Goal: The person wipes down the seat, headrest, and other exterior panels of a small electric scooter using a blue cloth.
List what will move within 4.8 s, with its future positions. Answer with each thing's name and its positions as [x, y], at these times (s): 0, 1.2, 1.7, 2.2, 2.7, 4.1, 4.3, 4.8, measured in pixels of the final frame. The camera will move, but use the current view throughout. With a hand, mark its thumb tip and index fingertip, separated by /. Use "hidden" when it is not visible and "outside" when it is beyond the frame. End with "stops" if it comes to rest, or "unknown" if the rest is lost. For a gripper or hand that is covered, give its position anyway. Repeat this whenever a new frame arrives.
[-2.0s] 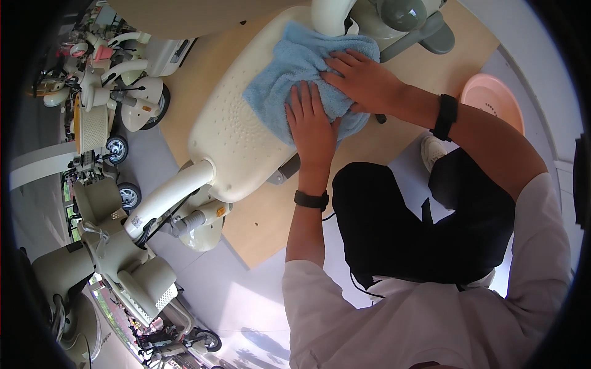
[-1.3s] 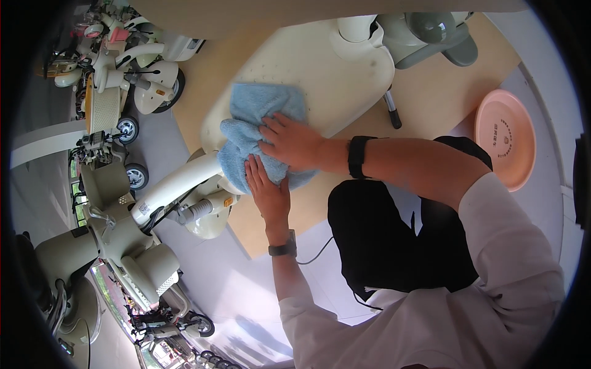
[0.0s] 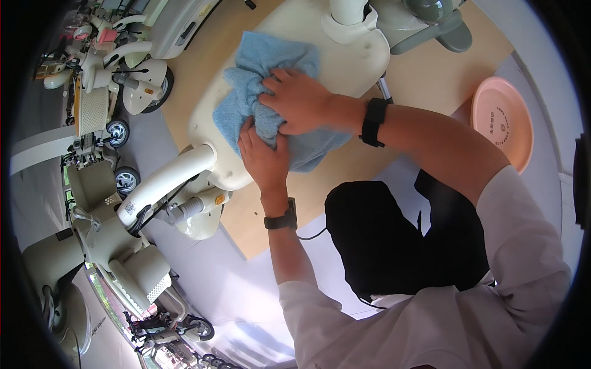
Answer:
blue cloth: [272, 100] [284, 85] [276, 95] [276, 96] [254, 118] [273, 104] [304, 73] [272, 108]
left hand: [281, 129]/[255, 116] [297, 121]/[267, 106] [290, 129]/[263, 118] [294, 126]/[265, 119] [276, 149]/[251, 142] [289, 138]/[262, 121] [320, 108]/[293, 82] [290, 151]/[260, 133]
right hand: [285, 121]/[266, 96] [309, 113]/[285, 87] [294, 125]/[277, 99] [299, 124]/[274, 97] [274, 148]/[255, 129] [301, 134]/[273, 104] [334, 104]/[312, 66] [285, 133]/[269, 116]

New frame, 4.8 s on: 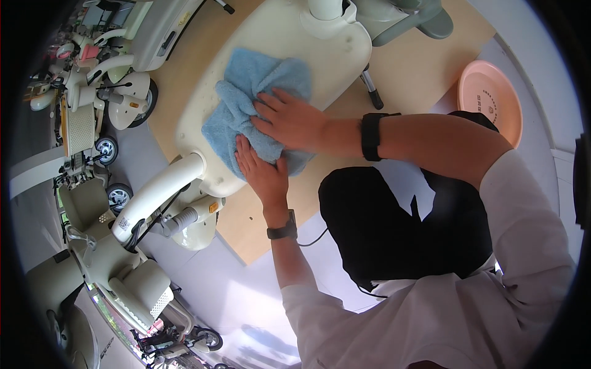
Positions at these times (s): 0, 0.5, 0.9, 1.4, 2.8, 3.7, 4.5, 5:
blue cloth: [259, 109] [228, 135] [279, 55] [286, 68] hidden hidden hidden hidden
left hand: [280, 151]/[249, 135] [238, 159]/[216, 147] [288, 71]/[263, 53] [298, 112]/[274, 89] unknown
right hand: [274, 133]/[257, 117] [239, 152]/[223, 140] [299, 66]/[280, 37] [302, 96]/[289, 77] unknown

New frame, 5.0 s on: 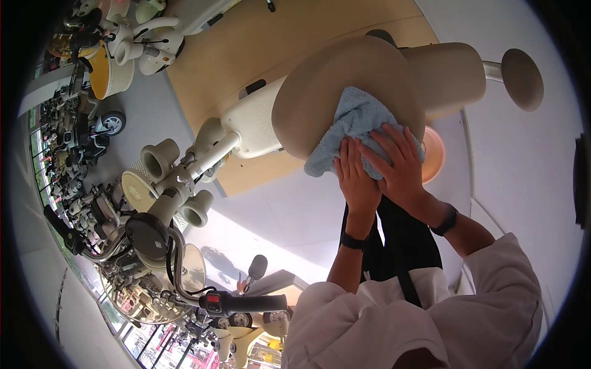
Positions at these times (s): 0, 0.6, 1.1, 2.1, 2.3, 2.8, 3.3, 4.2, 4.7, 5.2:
blue cloth: [358, 131] [376, 135] [336, 117] [455, 57] [427, 66] [426, 61] [531, 107] [524, 90] [523, 101] [535, 87]
left hand: [384, 161]/[355, 138] [391, 159]/[382, 131] [350, 136]/[335, 101] [454, 83]/[466, 65] [429, 97]/[429, 78] [441, 91]/[438, 67] [535, 148]/[533, 129] [526, 61]/[515, 39] [545, 127]/[546, 113] [533, 96]/[534, 72]
right hand: [375, 162]/[362, 145] [399, 161]/[397, 140] [363, 128]/[357, 100] [466, 92]/[467, 67] [434, 101]/[431, 75] [448, 96]/[449, 69] [527, 145]/[555, 144] [532, 66]/[519, 50] [539, 128]/[540, 117] [538, 101]/[544, 91]

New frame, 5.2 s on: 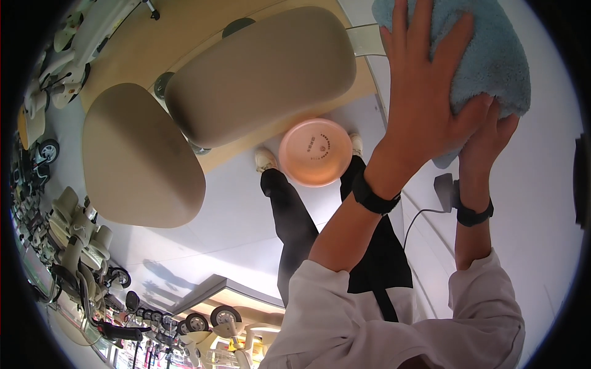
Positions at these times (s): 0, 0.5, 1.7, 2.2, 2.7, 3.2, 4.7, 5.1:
blue cloth: [476, 60] [319, 60] [199, 161] [127, 340] [121, 300] [136, 306] [86, 314] [60, 299]
left hand: [468, 77]/[469, 23] [312, 101]/[302, 62] [211, 206]/[189, 187] [146, 347]/[128, 353] [136, 311]/[114, 313] [158, 313]/[142, 318] [92, 311]/[89, 322] [63, 290]/[55, 295]
right hand: [483, 85]/[500, 69] [331, 101]/[348, 49] [226, 203]/[191, 181] [159, 340]/[123, 336] [143, 299]/[119, 290] [160, 314]/[136, 311] [94, 315]/[81, 320] [68, 302]/[52, 301]

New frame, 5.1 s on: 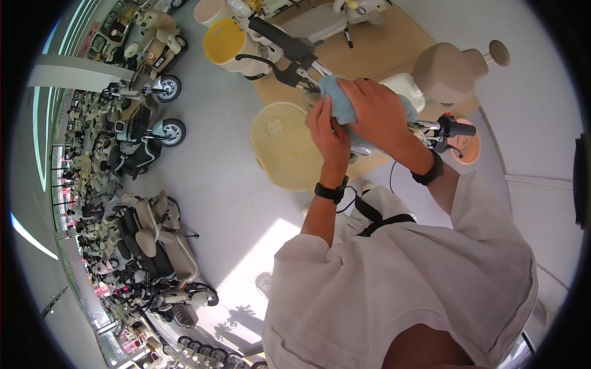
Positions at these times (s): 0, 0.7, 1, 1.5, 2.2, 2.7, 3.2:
blue cloth: [349, 100] [316, 162] [300, 150] [298, 158] [242, 57] [232, 41] [241, 47]
left hand: [332, 115]/[330, 97] [299, 169]/[305, 160] [283, 168]/[284, 152] [278, 160]/[286, 151] [229, 66]/[235, 54] [212, 54]/[217, 46] [230, 50]/[237, 40]
right hand: [353, 116]/[345, 82] [310, 175]/[316, 151] [288, 168]/[291, 145] [287, 168]/[299, 154] [238, 67]/[251, 57] [215, 55]/[222, 40] [235, 55]/[244, 44]

